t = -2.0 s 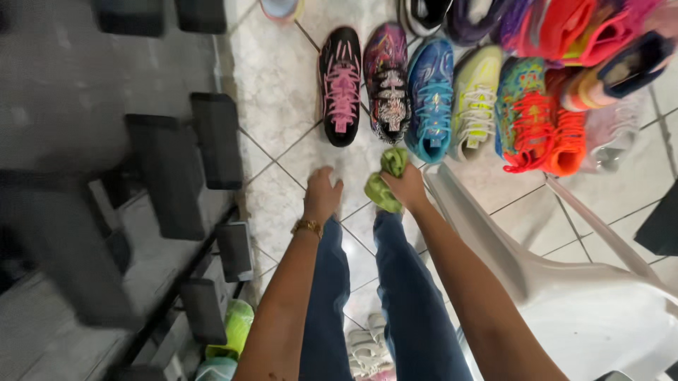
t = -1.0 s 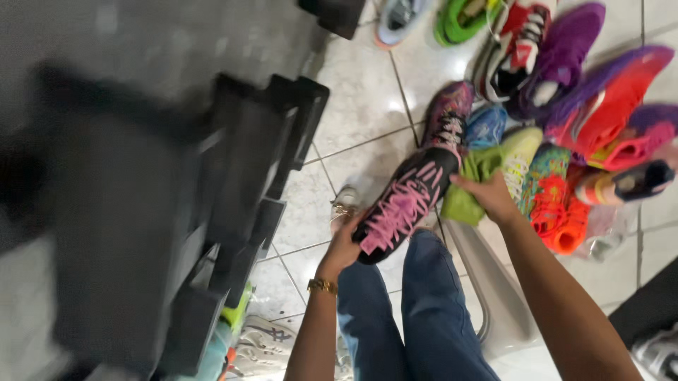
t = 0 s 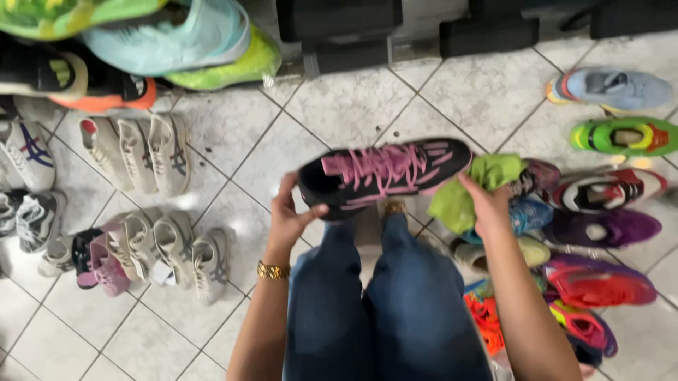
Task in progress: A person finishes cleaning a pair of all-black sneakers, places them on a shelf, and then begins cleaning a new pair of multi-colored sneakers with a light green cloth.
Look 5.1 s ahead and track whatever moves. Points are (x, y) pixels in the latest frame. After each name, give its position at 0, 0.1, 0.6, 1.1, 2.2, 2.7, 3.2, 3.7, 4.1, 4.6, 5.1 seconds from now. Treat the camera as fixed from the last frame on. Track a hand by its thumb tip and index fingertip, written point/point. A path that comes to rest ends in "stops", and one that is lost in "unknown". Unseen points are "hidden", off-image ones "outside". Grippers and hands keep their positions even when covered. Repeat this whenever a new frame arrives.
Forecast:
black and pink sneaker: (383, 176) (385, 215) outside outside outside outside outside outside stops
light green cloth: (471, 190) (488, 209) (510, 340) (591, 338) outside outside outside outside outside outside outside
left hand: (330, 208)/(306, 171) (326, 235)/(298, 193) (310, 359)/(288, 309) outside/(290, 352) outside/(289, 354) (277, 357)/(286, 325) outside outside outside outside outside
right hand: (454, 173)/(484, 164) (462, 188)/(497, 175) (471, 346)/(515, 293) (569, 330)/(637, 327) outside/(472, 377) outside/(474, 376) outside (450, 375)/(443, 337) outside/(437, 367) outside/(442, 358) outside

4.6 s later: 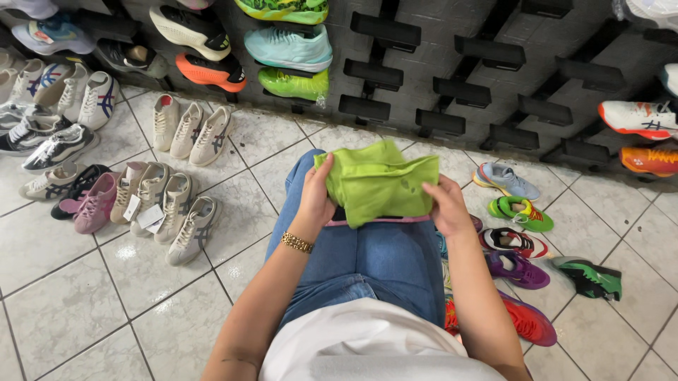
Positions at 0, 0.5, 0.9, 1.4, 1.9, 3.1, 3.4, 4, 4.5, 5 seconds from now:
black and pink sneaker: (355, 220) (355, 220) (355, 220) (355, 220) (355, 220) (355, 220) (355, 220) (355, 220) (386, 189) (376, 186)
light green cloth: (379, 184) (387, 197) (380, 197) (386, 201) (382, 209) (407, 193) (391, 203) (388, 229) (384, 215) (385, 189)
left hand: (333, 152)/(339, 159) (352, 166)/(362, 165) (348, 164)/(356, 165) (371, 194)/(362, 162) (357, 188)/(365, 161) (372, 197)/(369, 188) (361, 193)/(362, 188) (386, 219)/(388, 208) (379, 203)/(354, 164) (366, 208)/(306, 165)
right hand: (421, 185)/(418, 175) (432, 199)/(421, 187) (409, 188)/(406, 188) (418, 169)/(411, 177) (408, 223)/(407, 204) (440, 198)/(444, 190) (422, 203)/(431, 182) (391, 238)/(391, 226) (389, 204)/(392, 180) (359, 216)/(385, 176)

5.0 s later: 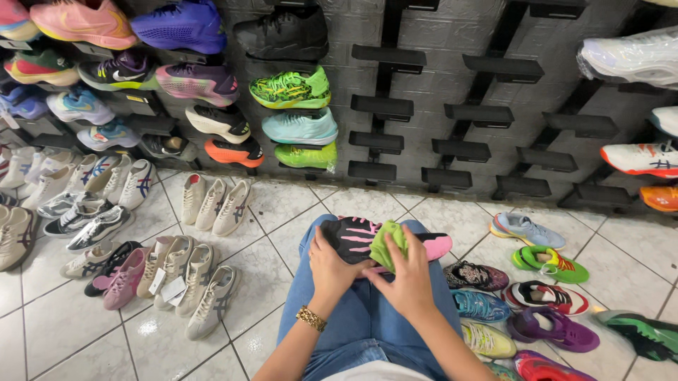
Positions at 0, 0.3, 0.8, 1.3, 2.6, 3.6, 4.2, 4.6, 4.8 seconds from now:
black and pink sneaker: (371, 242) (369, 245) (375, 248) (375, 253) (381, 251) (380, 252) (374, 254) (368, 251) (383, 249)
light green cloth: (388, 244) (395, 246) (401, 252) (414, 246) (346, 273) (337, 259) (406, 262) (388, 252) (354, 262)
left hand: (373, 264)/(315, 227) (367, 271)/(315, 229) (356, 241)/(341, 233) (346, 249)/(336, 241) (329, 235)/(331, 230) (318, 234)/(328, 239) (336, 245)/(330, 235) (332, 242)/(336, 235) (334, 244)/(336, 237)
right hand: (365, 272)/(385, 233) (388, 269)/(392, 233) (410, 266)/(396, 248) (414, 258)/(408, 243) (350, 285)/(337, 276) (341, 268)/(329, 256) (433, 275)/(406, 277) (407, 266)/(373, 258) (367, 273)/(340, 274)

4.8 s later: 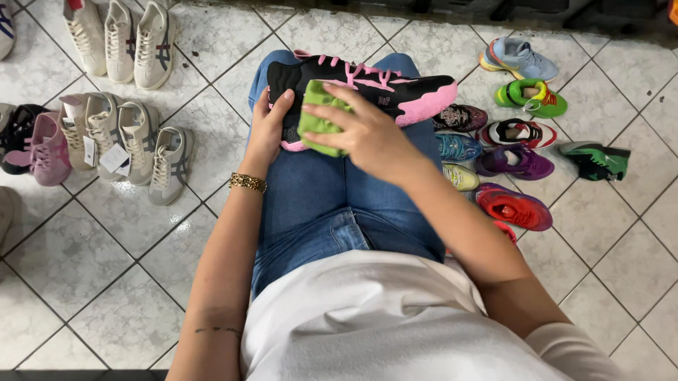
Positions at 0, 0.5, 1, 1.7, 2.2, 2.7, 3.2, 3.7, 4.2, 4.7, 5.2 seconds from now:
black and pink sneaker: (362, 95) (362, 111) (342, 85) (356, 76) (345, 85) (353, 76) (344, 79) (357, 73) (341, 78) (348, 70) (349, 84)
light green cloth: (323, 117) (441, 86) (408, 49) (271, 62) (414, 64) (261, 81) (434, 66) (293, 73) (415, 53) (259, 85) (446, 65)
left hand: (292, 92)/(295, 81) (320, 127)/(304, 75) (294, 85)/(269, 85) (291, 115)/(259, 56) (295, 116)/(264, 56) (293, 116)/(285, 88) (302, 115)/(264, 50) (295, 119)/(257, 55) (296, 120)/(260, 49) (295, 121)/(258, 59) (314, 122)/(272, 40)
right hand: (341, 131)/(305, 136) (443, 91)/(448, 71) (403, 53)/(405, 36) (276, 71)/(264, 55) (419, 79)/(404, 61) (267, 90)/(251, 78) (421, 76)/(432, 63) (302, 76)/(280, 67) (414, 55)/(407, 32) (266, 82)/(255, 86) (435, 58)/(442, 49)

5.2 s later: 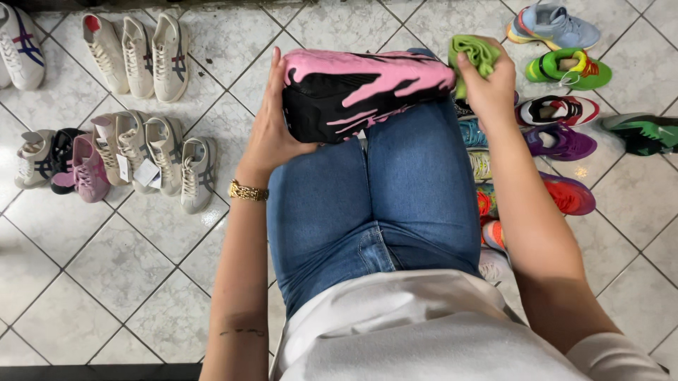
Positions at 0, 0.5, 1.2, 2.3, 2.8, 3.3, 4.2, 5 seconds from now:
black and pink sneaker: (366, 93) (363, 110) (396, 99) (387, 116) (384, 97) (395, 90) (363, 105) (387, 107)
light green cloth: (471, 59) (395, 70) (321, 113) (459, 65) (501, 69) (317, 80) (376, 105) (490, 76)
left hand: (332, 137)/(282, 61) (353, 146)/(308, 80) (349, 143)/(306, 80) (359, 170)/(330, 103) (349, 139)/(328, 99) (338, 138)/(278, 76) (342, 155)/(280, 75) (342, 150)/(303, 81)
right hand: (459, 53)/(466, 41) (421, 81)/(396, 47) (326, 122)/(300, 121) (441, 66)/(444, 48) (500, 67)/(506, 43) (319, 88)/(286, 61) (361, 112)/(358, 93) (486, 85)/(476, 62)

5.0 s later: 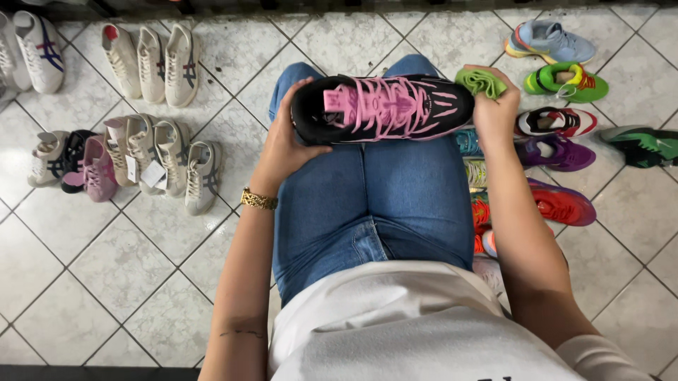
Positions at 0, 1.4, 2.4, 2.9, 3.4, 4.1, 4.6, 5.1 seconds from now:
black and pink sneaker: (381, 109) (358, 123) (354, 124) (369, 121) (382, 115) (384, 107) stops
light green cloth: (480, 83) (429, 97) (419, 97) (483, 80) (406, 93) (378, 107) (463, 82) (457, 103)
left hand: (337, 148)/(301, 82) (316, 150)/(292, 86) (312, 157)/(293, 90) (319, 154)/(290, 100) (365, 170)/(336, 82) (353, 155)/(330, 84) stops
right hand: (476, 91)/(466, 69) (420, 115)/(413, 97) (405, 107)/(402, 85) (484, 73)/(492, 73) (376, 113)/(387, 83) (360, 119)/(370, 79) (446, 94)/(447, 73) (441, 125)/(438, 105)

